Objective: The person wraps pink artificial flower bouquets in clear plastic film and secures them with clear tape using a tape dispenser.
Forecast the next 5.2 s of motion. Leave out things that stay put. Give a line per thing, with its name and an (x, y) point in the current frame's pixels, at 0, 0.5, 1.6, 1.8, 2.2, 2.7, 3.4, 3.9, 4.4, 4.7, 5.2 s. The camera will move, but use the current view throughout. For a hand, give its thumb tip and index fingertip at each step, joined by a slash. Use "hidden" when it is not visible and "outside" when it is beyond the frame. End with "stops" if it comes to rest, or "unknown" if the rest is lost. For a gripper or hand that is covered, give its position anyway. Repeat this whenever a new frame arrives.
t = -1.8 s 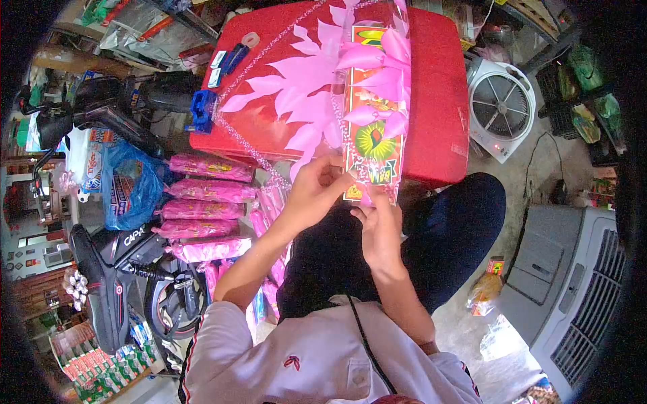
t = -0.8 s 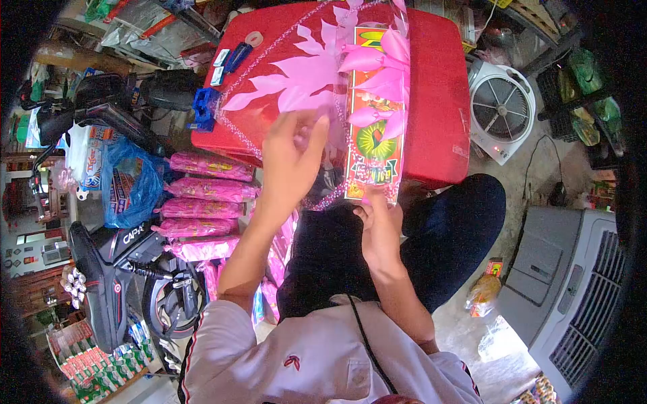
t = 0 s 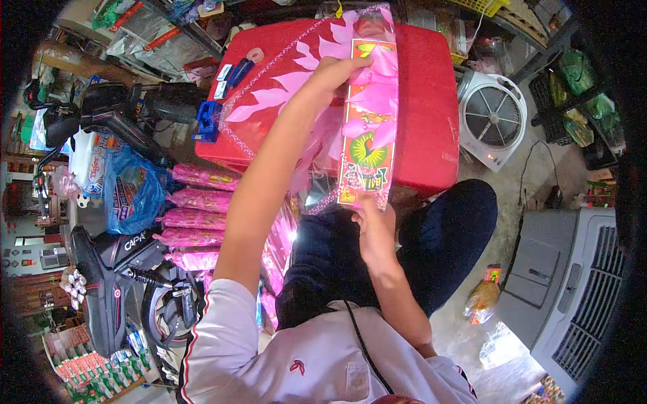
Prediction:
clear plastic film with pink leaf print: (334, 113) (334, 117) (335, 116) (335, 116) (333, 117) (334, 120) (309, 84) (322, 108) stops
left hand: (370, 63)/(366, 68) (366, 59)/(370, 63) (361, 55)/(362, 70) (356, 57)/(356, 79) (369, 75)/(362, 86) (363, 73)/(356, 88) (346, 69)/(340, 81) (340, 218)/(342, 218) (323, 196)/(330, 199) (321, 183)/(325, 191) (330, 197)/(341, 204)

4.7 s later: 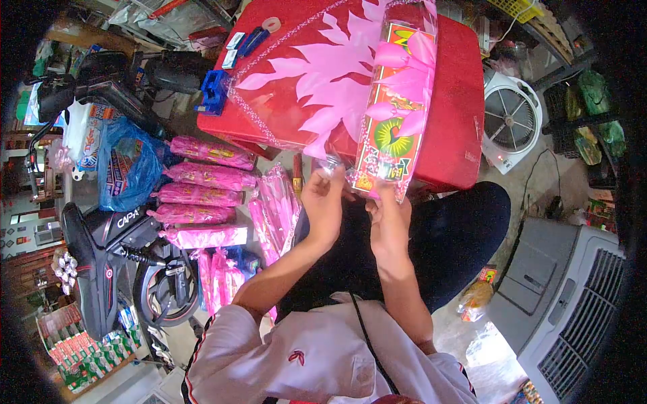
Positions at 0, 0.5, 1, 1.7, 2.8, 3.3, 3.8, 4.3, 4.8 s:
clear plastic film with pink leaf print: (345, 89) (347, 90) (348, 91) (348, 93) (351, 93) (358, 90) stops
left hand: (338, 170)/(341, 178) (346, 185)/(356, 194) (350, 186)/(352, 190) (346, 182)/(352, 195) (348, 176)/(346, 179) (368, 186)/(361, 182) (370, 200)/(366, 183) (369, 198)/(365, 183) (329, 160)/(334, 170)

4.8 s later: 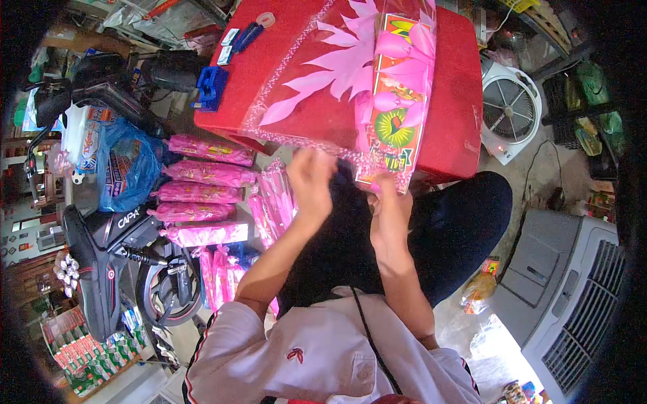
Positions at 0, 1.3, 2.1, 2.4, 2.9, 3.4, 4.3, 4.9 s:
long colorful printed packet: (398, 102) (405, 118) (407, 105) (410, 110) (415, 138) (416, 135) (402, 137) (406, 138)
clear plastic film with pink leaf print: (357, 80) (416, 57) (404, 80) (407, 68) (410, 113) (404, 107) (371, 100) (380, 112)
left hand: (327, 151)/(332, 161) (469, 145)/(438, 107) (418, 169)/(429, 156) (469, 136)/(469, 132) (426, 42)/(442, 18) (215, 18)/(241, 31) outside (408, 128)/(419, 72)
right hand: (382, 174)/(381, 170) (406, 190)/(402, 184) (404, 193)/(404, 180) (410, 191)/(406, 179) (428, 218)/(425, 200) (429, 219)/(426, 204) (418, 221)/(415, 207) (420, 221)/(417, 207)

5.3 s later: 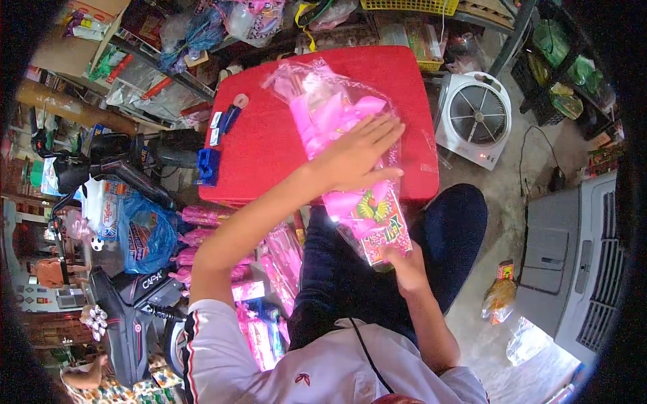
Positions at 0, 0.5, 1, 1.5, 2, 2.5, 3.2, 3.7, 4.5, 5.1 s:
long colorful printed packet: (359, 184) (354, 184) (336, 213) (334, 210) (334, 208) (350, 203) (349, 203) (362, 180) (358, 167) (345, 173)
clear plastic film with pink leaf print: (344, 141) (345, 170) (327, 188) (323, 190) (327, 193) (345, 187) (341, 187) (357, 162) (341, 151) (330, 161)
left hand: (400, 173)/(403, 122) (348, 226)/(363, 227) (377, 159)/(416, 157) (363, 156)/(374, 149) (358, 165)/(378, 147) (356, 164)/(374, 155) (329, 168)/(351, 164) (326, 210)/(299, 180) (375, 205)/(373, 187) (350, 247)/(355, 233)
right hand: (383, 249)/(381, 238) (380, 261)/(374, 249) (365, 294)/(362, 283) (362, 292)/(357, 281) (365, 294)/(360, 278) (375, 292)/(371, 270) (385, 291)/(381, 261) (387, 259)/(391, 237) (380, 243)/(380, 227) (359, 247)/(361, 234)

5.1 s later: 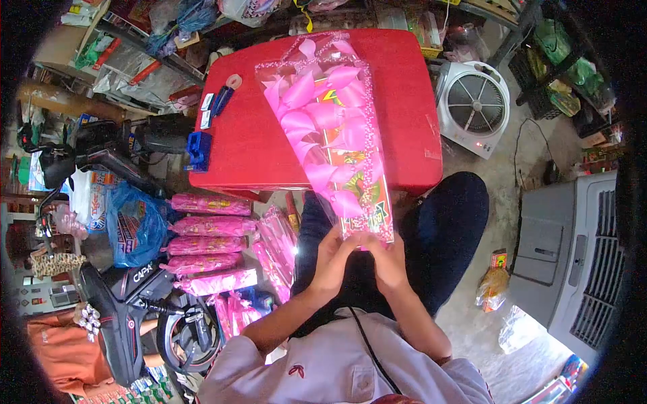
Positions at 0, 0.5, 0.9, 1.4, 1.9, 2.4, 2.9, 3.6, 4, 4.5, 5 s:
long colorful printed packet: (349, 157) (345, 159) (343, 158) (344, 162) (331, 160) (325, 161) (327, 160) (321, 159) (334, 154) (358, 157) (343, 158)
clear plastic film with pink leaf print: (334, 143) (332, 145) (331, 145) (332, 147) (333, 145) (325, 148) (330, 146) (325, 143) (332, 140) (359, 136) (343, 141)
left hand: (355, 235)/(359, 220) (352, 228)/(359, 219) (352, 227)/(354, 217) (350, 232)/(355, 219) (339, 229)/(360, 215) (328, 232)/(345, 218) (319, 230)/(341, 215) (300, 229)/(336, 212) (340, 238)/(352, 214) (347, 277)/(343, 241) (324, 265)/(354, 238)
right hand: (364, 235)/(365, 221) (365, 233)/(362, 221) (373, 223)/(371, 213) (370, 134)/(371, 143) (390, 137)/(383, 138) (369, 141)/(361, 142) (383, 150)/(370, 145) (355, 153)/(337, 149) (373, 150)/(344, 149) (393, 147)/(365, 143) (371, 154)/(345, 148)

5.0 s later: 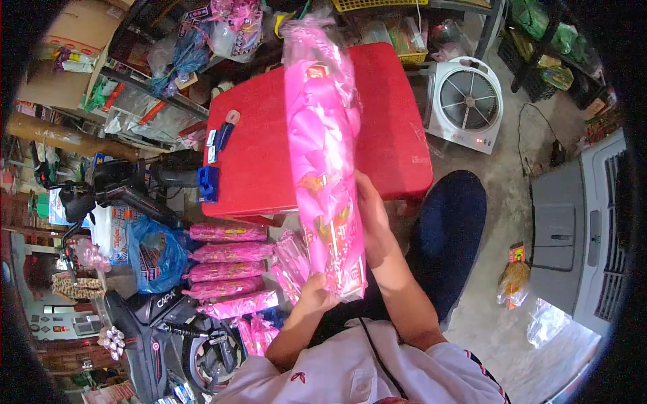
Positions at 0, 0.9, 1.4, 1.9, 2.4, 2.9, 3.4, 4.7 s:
long colorful printed packet: (326, 177) (364, 162) (330, 177) (326, 168) (320, 172) stops
clear plastic film with pink leaf print: (323, 162) (367, 147) (321, 166) (312, 159) (308, 166) (310, 171) stops
left hand: (318, 275)/(349, 249) (318, 219)/(320, 188) (329, 183)/(331, 172) (307, 160)/(253, 151) (312, 180)/(312, 141) (314, 164)/(310, 149) (315, 166)/(306, 150) (305, 185)/(297, 111)
right hand: (350, 169)/(325, 167) (393, 163)/(385, 169) (356, 196)/(357, 182) (346, 172)/(348, 161) (339, 168)/(338, 160) (339, 167)/(340, 163) (323, 159)/(332, 156) (309, 141)/(311, 145)

